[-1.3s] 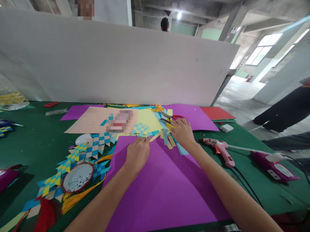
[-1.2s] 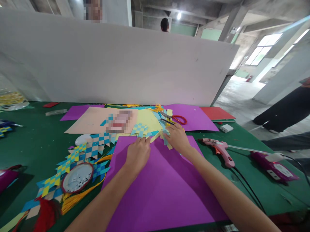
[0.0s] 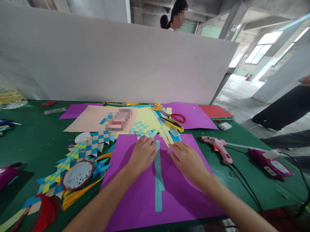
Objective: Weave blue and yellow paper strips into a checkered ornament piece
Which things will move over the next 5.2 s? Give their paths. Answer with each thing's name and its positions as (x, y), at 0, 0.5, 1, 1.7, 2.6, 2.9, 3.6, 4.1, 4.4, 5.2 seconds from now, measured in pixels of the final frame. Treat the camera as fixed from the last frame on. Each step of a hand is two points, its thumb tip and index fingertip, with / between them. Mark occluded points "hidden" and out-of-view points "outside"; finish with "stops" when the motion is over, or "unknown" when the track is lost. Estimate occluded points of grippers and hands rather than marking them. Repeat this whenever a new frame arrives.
blue paper strip: hidden (157, 114) (153, 111) (151, 129) (155, 169) (153, 170) (148, 187) stops
yellow paper strip: hidden hidden hidden hidden hidden hidden (169, 137) (166, 147) (167, 167) (161, 153)
yellow paper strip: hidden hidden hidden hidden hidden (159, 137) (161, 147) (159, 146) (159, 146) (156, 148)
left hand: (157, 149)/(158, 146) (156, 150)/(158, 149) (156, 150)/(158, 147) (157, 137)/(159, 141) (160, 152)/(152, 160) (157, 154)/(149, 161) (161, 149)/(160, 140) (163, 157)/(161, 144) (164, 156)/(166, 145) (152, 161)/(153, 151)
right hand: (170, 152)/(167, 149) (157, 114)/(159, 112) (149, 109)/(151, 108) (150, 116)/(158, 119) (155, 144)/(159, 148) (161, 139)/(163, 145) (165, 170)/(163, 167) (170, 178)/(165, 167) (176, 161)/(171, 157) (164, 173)/(158, 165)

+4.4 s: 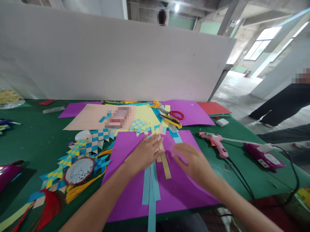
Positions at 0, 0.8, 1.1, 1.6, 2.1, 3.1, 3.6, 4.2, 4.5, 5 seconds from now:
long blue paper strip: (153, 197) (153, 197) (150, 183) (148, 183) (148, 177) stops
blue paper strip: (156, 179) (156, 179) (151, 166) (148, 157) (151, 164) (150, 162) (149, 165) (155, 151) (165, 137) (165, 138)
blue paper strip: (146, 179) (146, 179) (145, 153) (144, 152) (145, 168) stops
yellow paper strip: (165, 161) (159, 148) (162, 147) (169, 162) stops
left hand: (162, 151)/(164, 141) (150, 155)/(152, 147) (158, 186)/(153, 162) (140, 168)/(153, 161) (142, 169)/(153, 160) (144, 167)/(151, 160) (142, 164)/(151, 159) (155, 142)/(160, 142) (161, 147)/(161, 156) (163, 148)/(159, 157)
right hand: (174, 155)/(169, 152) (162, 167)/(157, 160) (164, 167)/(158, 157) (155, 194)/(152, 178) (137, 231)/(131, 212) (154, 157)/(152, 160) (160, 154)/(160, 158) (155, 157)/(156, 160) (179, 129)/(169, 140) (168, 136)/(171, 146)

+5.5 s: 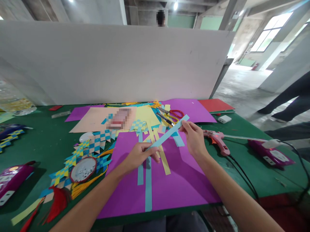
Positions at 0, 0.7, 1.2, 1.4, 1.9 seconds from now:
blue paper strip: (168, 135) (170, 139) (162, 145) (159, 143) (155, 147)
left hand: (159, 148)/(159, 159) (150, 147)/(155, 142) (160, 152)/(158, 153) (158, 147)/(155, 151) (158, 147)/(151, 145)
right hand: (183, 122)/(182, 129) (181, 123)/(181, 132) (166, 134)/(170, 142) (161, 140)/(164, 146) (163, 136)/(159, 144)

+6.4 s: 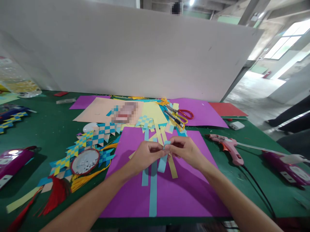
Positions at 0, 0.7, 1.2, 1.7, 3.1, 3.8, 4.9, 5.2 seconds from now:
blue paper strip: (164, 158) (164, 158) (165, 158) (165, 158) (176, 144) (176, 143) (178, 141) (186, 128)
left hand: (169, 151)/(166, 158) (169, 150)/(165, 158) (169, 150)/(165, 158) (169, 151)/(164, 159) (173, 157)/(170, 163) (172, 156)/(169, 163) (171, 152)/(164, 164) (166, 148)/(166, 150)
right hand: (164, 146)/(171, 153) (165, 144)/(171, 154) (166, 143)/(172, 154) (166, 143)/(169, 152) (179, 132)/(176, 137) (180, 130)/(178, 134) (184, 127)/(184, 133) (195, 121)/(195, 129)

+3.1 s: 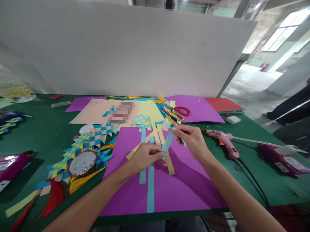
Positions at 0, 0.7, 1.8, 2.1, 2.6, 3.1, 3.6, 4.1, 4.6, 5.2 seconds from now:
blue paper strip: (168, 142) (168, 141) (170, 138) (178, 126) (188, 125) (186, 127) (169, 161) (164, 165) stops
blue paper strip: (142, 171) (142, 171) (142, 171) (142, 171) (142, 171) (142, 171) (143, 156) (143, 155) (146, 148) (161, 135)
left hand: (168, 154)/(166, 160) (167, 154)/(165, 160) (166, 150)/(160, 161) (162, 146)/(162, 148) (161, 147)/(164, 148) (129, 186)/(130, 192) (147, 138)/(147, 143) (140, 130)/(142, 127) (146, 130)/(149, 133) (160, 143)/(157, 149)
right hand: (173, 130)/(171, 134) (175, 128)/(172, 132) (178, 125)/(178, 131) (188, 118)/(189, 126) (193, 116)/(190, 122) (189, 117)/(189, 126) (164, 143)/(168, 149) (153, 156)/(151, 142) (148, 157)/(152, 160) (157, 144)/(158, 146)

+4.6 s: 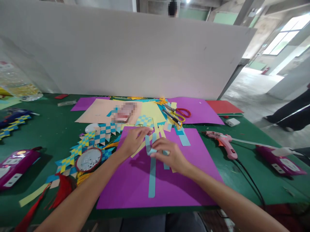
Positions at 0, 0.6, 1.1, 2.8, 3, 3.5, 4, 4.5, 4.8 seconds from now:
blue paper strip: (149, 147) (163, 135) (164, 134) (162, 148) (162, 148) (163, 149) (164, 152) stops
left hand: (149, 129)/(152, 133) (163, 142)/(159, 148) (163, 145)/(159, 150) (156, 138)/(160, 131) (156, 138)/(160, 130) (160, 142)/(161, 133) (162, 144)/(160, 129) stops
right hand: (152, 155)/(155, 157) (160, 143)/(161, 145) (170, 131)/(171, 137) (160, 142)/(166, 150) (160, 143)/(166, 150) (160, 143)/(167, 150) (161, 141)/(162, 145) stops

